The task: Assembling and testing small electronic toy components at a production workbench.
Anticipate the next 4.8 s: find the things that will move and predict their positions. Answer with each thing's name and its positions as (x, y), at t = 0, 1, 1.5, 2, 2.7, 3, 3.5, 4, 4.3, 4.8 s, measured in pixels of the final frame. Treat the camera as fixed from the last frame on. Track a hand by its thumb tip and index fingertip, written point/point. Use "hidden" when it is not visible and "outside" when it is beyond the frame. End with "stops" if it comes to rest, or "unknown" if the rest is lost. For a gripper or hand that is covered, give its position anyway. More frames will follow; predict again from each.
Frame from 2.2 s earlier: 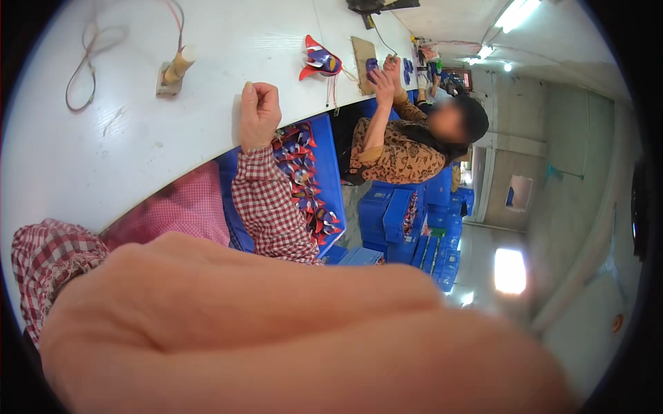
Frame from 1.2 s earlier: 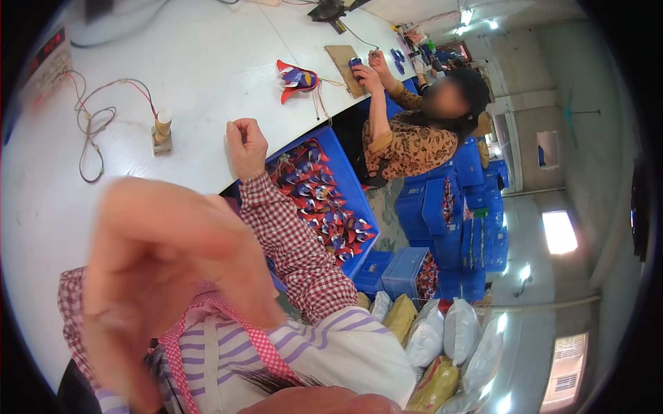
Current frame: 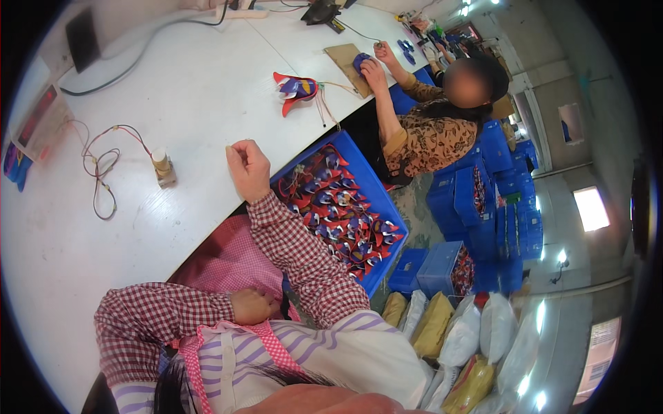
purple toy head with red cape: (296, 89) (296, 89) (263, 97) (266, 127) (269, 191) (244, 236) (82, 321) (27, 300) (27, 272) (22, 266)
round purple toy base: (363, 63) (363, 63) (275, 76) (270, 79) (268, 82) (269, 93) (232, 169) (102, 222) (121, 207) (119, 216)
wire harness with small circuit boards: (325, 93) (325, 93) (325, 93) (325, 93) (289, 160) (255, 194) (139, 335) (57, 336) (52, 310) (54, 305)
left hand: (266, 315)/(272, 307) (268, 143)/(271, 101) (249, 113)/(261, 83) (253, 144)/(253, 111) (264, 199)/(262, 160) (243, 239)/(235, 203) (85, 319)/(60, 286) (28, 294)/(19, 266) (28, 275)/(23, 240) (44, 271)/(33, 253)
right hand: (229, 149)/(234, 151) (300, 130)/(302, 124) (280, 67)/(294, 57) (279, 68)/(283, 69) (285, 65)/(289, 65) (284, 69)/(288, 70) (219, 158)/(218, 148) (118, 249)/(109, 256) (123, 249)/(113, 247) (155, 171)/(168, 129)

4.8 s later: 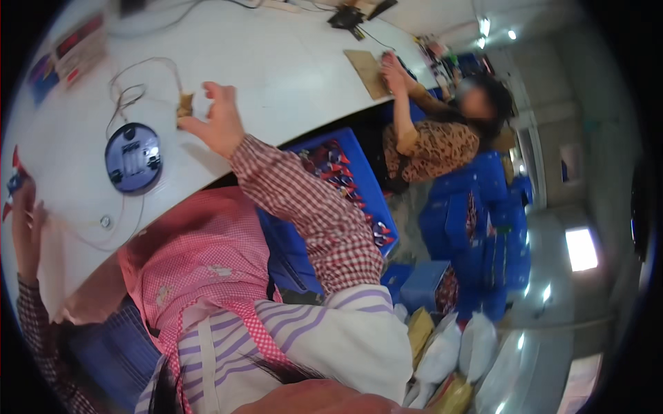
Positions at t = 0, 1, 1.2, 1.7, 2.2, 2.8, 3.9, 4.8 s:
purple toy head with red cape: (16, 184) (20, 203) stops
round purple toy base: (134, 158) (142, 162) (141, 163) (138, 167) (135, 172) stops
wire harness with small circuit boards: (41, 228) (45, 228) (45, 228) (45, 228) (45, 228) (45, 228) (54, 221) (47, 222)
wired test probe with yellowish handle: (185, 108) (161, 131) (147, 148) (140, 160) (138, 158) (132, 175) stops
left hand: (36, 202)/(30, 179) (122, 151)/(117, 145) (122, 152)/(118, 142) (120, 157)/(120, 146) (122, 154)/(120, 144) (33, 285)/(20, 277) (39, 286)/(32, 275) (76, 277)/(75, 268)
right hand: (182, 123)/(203, 88) (154, 132)/(158, 121) (144, 153)/(148, 137) (143, 167)/(140, 151) (138, 163)/(143, 151) (128, 249)/(118, 233) (53, 214)/(62, 196) (75, 268)/(74, 258)

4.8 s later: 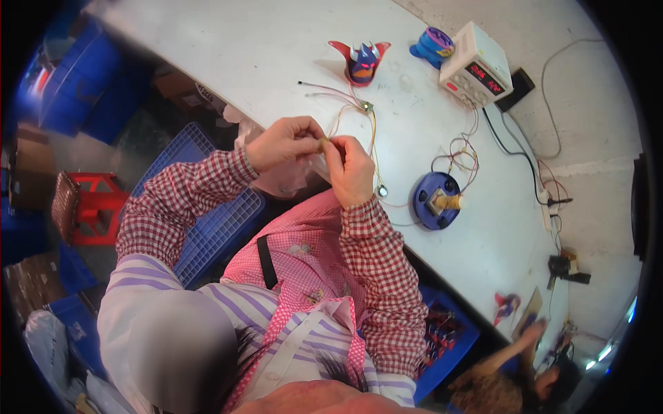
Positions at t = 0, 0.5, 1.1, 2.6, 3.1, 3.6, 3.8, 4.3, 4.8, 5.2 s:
left hand: (319, 146)/(324, 143) (324, 150)/(326, 148) (324, 146)/(329, 142) (325, 146)/(333, 146) (332, 152)/(338, 150) (331, 152)/(339, 150) (329, 151)/(338, 148) (344, 158)/(353, 155) (342, 160)/(350, 159) (339, 160)/(347, 157)
right hand: (328, 146)/(334, 142) (332, 147)/(336, 147) (390, 183)/(395, 173) (377, 188)/(386, 179) (379, 188)/(389, 181) (381, 186)/(390, 179) (379, 187)/(387, 179) (354, 178)/(361, 167) (352, 171)/(354, 167) (347, 167)/(352, 159)

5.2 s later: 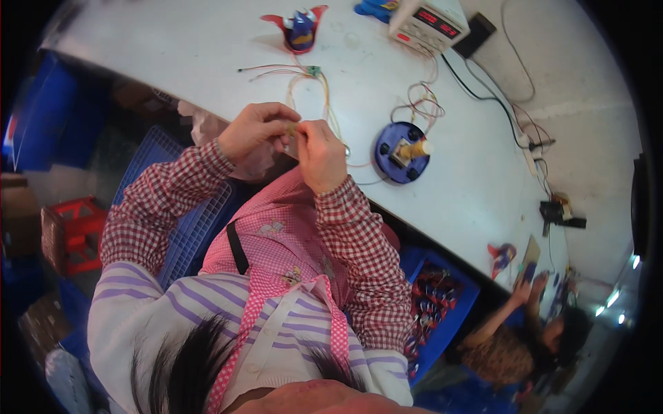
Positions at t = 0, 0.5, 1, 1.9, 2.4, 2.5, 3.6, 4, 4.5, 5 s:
purple toy head with red cape: (299, 30) (299, 30) (299, 30) (314, 32) (362, 89) (370, 95) (201, 29) hidden hidden hidden
round purple toy base: (401, 152) (400, 152) (400, 152) (390, 143) (390, 143) (390, 143) (208, 34) hidden hidden hidden
wire harness with small circuit boards: (312, 71) (312, 71) (312, 71) (308, 74) (396, 129) (402, 135) (240, 31) hidden hidden hidden
wired test probe with yellowish handle: (411, 150) (415, 147) (458, 160) (455, 165) stops
left hand: (289, 127)/(298, 123) (380, 177)/(403, 117) (386, 174)/(399, 120) (313, 52)/(292, 36) (358, 105)/(368, 93) (364, 115)/(374, 103) (202, 42)/(206, 30) (208, 20)/(205, 8) (317, 170)/(337, 162) (371, 227)/(386, 226)
right hand: (297, 131)/(300, 122) (400, 145)/(419, 140) (453, 152)/(457, 154) (309, 81)/(317, 71) (385, 132)/(392, 126) (391, 138)/(398, 133) (344, 136)/(352, 123) (335, 129)/(344, 124) (474, 224)/(495, 229) (485, 242)/(507, 254)

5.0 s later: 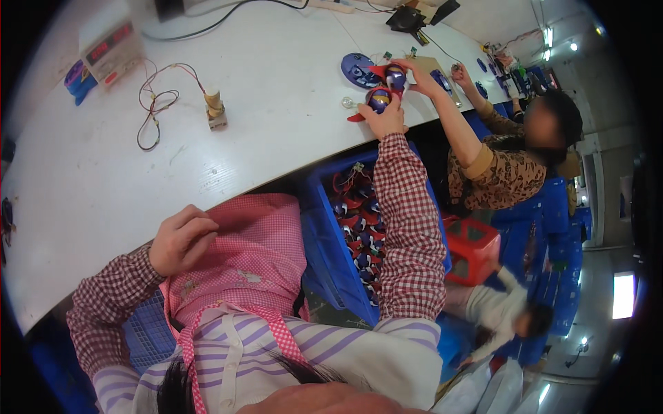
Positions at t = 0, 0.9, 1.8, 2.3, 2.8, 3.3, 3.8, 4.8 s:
purple toy head with red cape: (378, 101) (267, 181) (239, 169) (244, 173) (207, 159) (96, 205) (51, 232) (63, 180)
round purple toy base: (360, 70) (360, 70) (351, 75) (347, 67) (367, 65) (323, 113) (271, 142) (182, 158)
wire harness with small circuit boards: (387, 57) (279, 145) (265, 134) (268, 139) (257, 176) (94, 293) (87, 235) (77, 230)
left hand: (210, 236)/(214, 225) (254, 200)/(275, 152) (246, 198)/(242, 156) (247, 199)/(244, 158) (207, 188)/(216, 142) unknown
right hand: (358, 109)/(394, 94) (260, 208)/(264, 161) (363, 78)/(363, 61) (349, 71)/(360, 61) (378, 54)/(382, 56) (338, 89)/(342, 89) (296, 118)/(297, 122) (183, 181)/(190, 160)

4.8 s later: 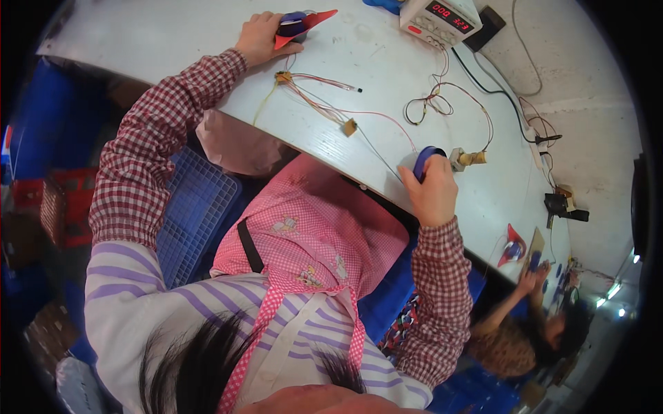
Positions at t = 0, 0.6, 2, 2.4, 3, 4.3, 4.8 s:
wired test probe with yellowish handle: (466, 159) (466, 159) (466, 159) (466, 159) (466, 159) (447, 172) (436, 177)
purple toy head with red cape: (295, 26) (299, 33) (316, 35) stops
left hand: (297, 50)/(286, 18) (281, 52)/(288, 26) (306, 127)/(302, 105) (322, 141)/(317, 135) (311, 132)/(306, 131) (399, 197)/(421, 136) (402, 196)/(421, 138)
right hand: (404, 170)/(427, 168) (465, 183)/(480, 183) (475, 159)/(485, 160) (349, 162)/(353, 142) (326, 143)/(330, 138) (444, 169)/(452, 163) (427, 180)/(438, 170)

